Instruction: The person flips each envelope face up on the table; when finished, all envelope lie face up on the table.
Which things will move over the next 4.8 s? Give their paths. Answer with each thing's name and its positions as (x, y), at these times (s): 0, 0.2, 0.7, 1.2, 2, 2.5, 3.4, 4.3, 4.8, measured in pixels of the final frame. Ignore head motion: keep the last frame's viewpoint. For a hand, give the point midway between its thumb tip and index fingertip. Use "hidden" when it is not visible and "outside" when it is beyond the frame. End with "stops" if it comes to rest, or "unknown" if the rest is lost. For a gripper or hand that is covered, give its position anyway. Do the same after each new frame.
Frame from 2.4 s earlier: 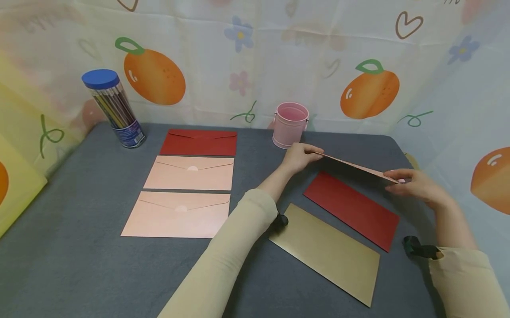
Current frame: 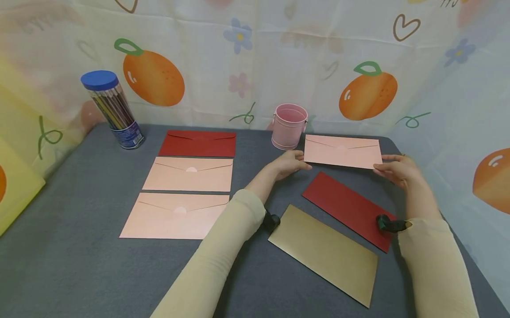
right hand: (371, 160) (371, 159) (370, 158) (365, 159) (365, 156) (375, 162) (379, 205) (372, 213) (371, 214)

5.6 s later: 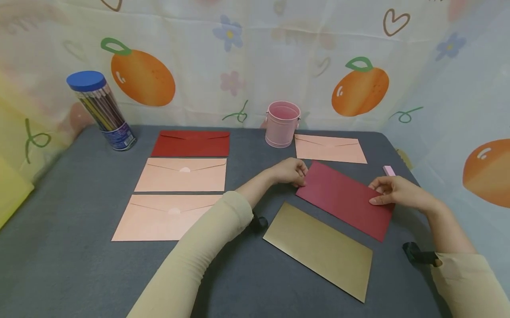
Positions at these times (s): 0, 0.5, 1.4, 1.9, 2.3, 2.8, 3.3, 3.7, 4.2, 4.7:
red envelope: (345, 199) (349, 186) (346, 170) (349, 177) (344, 179) (340, 182) stops
left hand: (302, 179) (305, 170) (309, 161) (301, 171) (300, 176) (297, 177) (298, 175) (298, 175) (300, 180) (300, 182)
right hand: (363, 197) (368, 182) (373, 178) (376, 166) (372, 175) (366, 181) (365, 181) (364, 182) (364, 181) (361, 176)

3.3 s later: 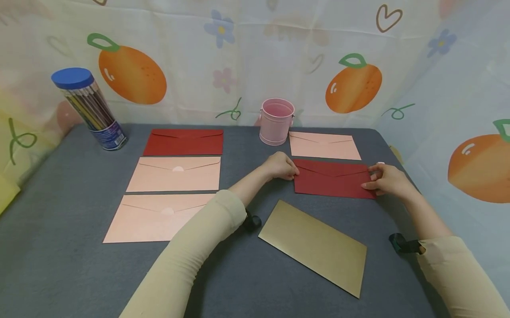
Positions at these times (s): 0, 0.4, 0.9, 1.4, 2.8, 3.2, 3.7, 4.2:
left hand: (293, 173) (293, 173) (295, 177) (294, 180) (282, 208) (279, 210) (279, 210) (280, 205)
right hand: (359, 177) (357, 178) (358, 178) (355, 173) (330, 221) (329, 226) (329, 230) (327, 226)

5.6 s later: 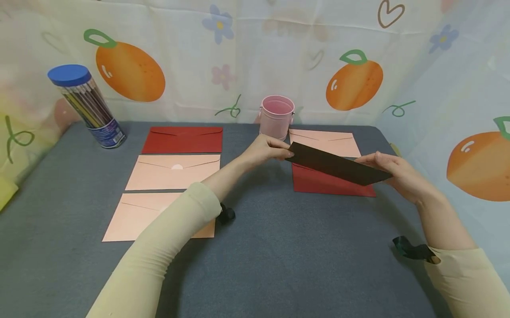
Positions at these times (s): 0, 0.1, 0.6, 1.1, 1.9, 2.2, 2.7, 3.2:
gold envelope: (338, 164) (338, 161) (335, 170) (337, 179) (344, 207) (341, 214) (343, 218) (343, 218)
left hand: (286, 152) (286, 149) (289, 151) (287, 155) (295, 189) (296, 193) (296, 199) (296, 200)
right hand: (357, 160) (358, 159) (362, 168) (363, 169) (367, 193) (370, 200) stops

